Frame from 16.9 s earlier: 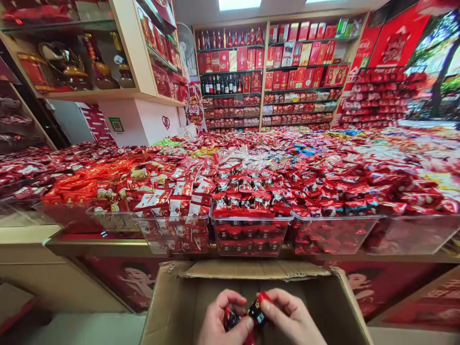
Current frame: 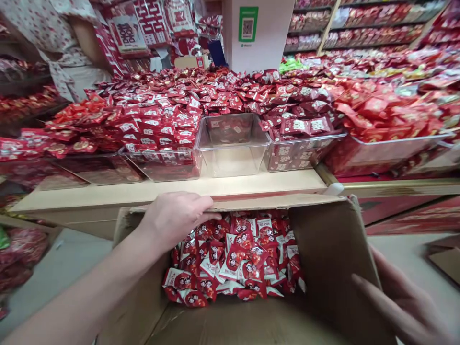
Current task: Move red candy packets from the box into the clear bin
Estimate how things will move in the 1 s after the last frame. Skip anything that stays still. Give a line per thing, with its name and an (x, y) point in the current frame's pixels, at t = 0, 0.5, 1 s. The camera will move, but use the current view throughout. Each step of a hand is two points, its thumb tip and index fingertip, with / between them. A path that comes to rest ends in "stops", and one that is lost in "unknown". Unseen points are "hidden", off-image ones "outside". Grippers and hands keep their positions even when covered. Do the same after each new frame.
cardboard box: (244, 273) (236, 260) (233, 269)
left hand: (216, 219)/(208, 208) (205, 220)/(206, 208) (207, 222)/(209, 208)

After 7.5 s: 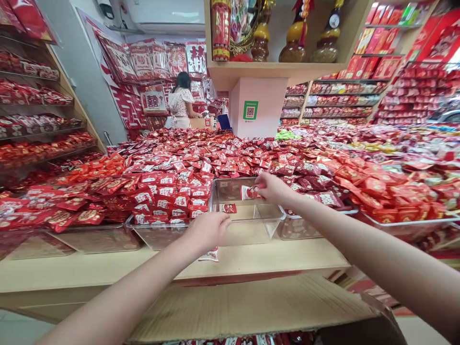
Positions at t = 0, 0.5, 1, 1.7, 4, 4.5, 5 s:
red and white candy packet: (251, 193) (244, 212) hidden hidden (246, 209) stops
red and white candy packet: (210, 254) (208, 263) (208, 262) (235, 198) (228, 212) stops
left hand: (231, 220)/(231, 222) (228, 222)/(231, 226) (228, 222)/(232, 224) (233, 187)/(237, 188) (238, 256)/(243, 217) outside outside
right hand: (257, 193)/(254, 186) (247, 210)/(244, 207) (241, 208)/(239, 209) (238, 211)/(243, 210) (275, 329)/(273, 344) outside outside

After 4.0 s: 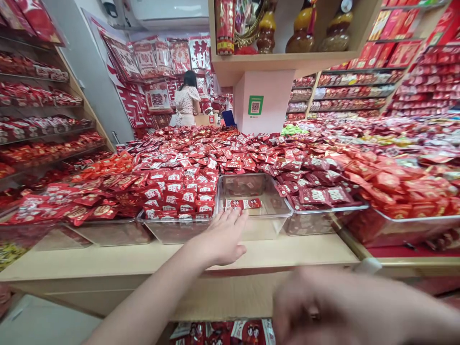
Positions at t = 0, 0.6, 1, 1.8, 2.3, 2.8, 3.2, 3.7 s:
cardboard box: (241, 311) (241, 311) (241, 311) (241, 311) (263, 321) (254, 308) stops
red and white candy packet: hidden hidden outside (255, 227) (265, 221) (247, 242) (241, 236) (237, 234)
red and white candy packet: hidden hidden outside (272, 250) (283, 242) (284, 254) (272, 262) hidden
left hand: (246, 251)/(250, 213) outside outside (256, 222)/(255, 218) (258, 323)/(256, 289) (244, 255)/(245, 226) (231, 224)/(233, 217) (227, 224)/(227, 214)
right hand: (285, 320)/(282, 335) outside outside (257, 231)/(257, 230) (269, 220)/(269, 220) (247, 231)/(245, 231) (247, 245)/(248, 248) (248, 238)/(245, 231)

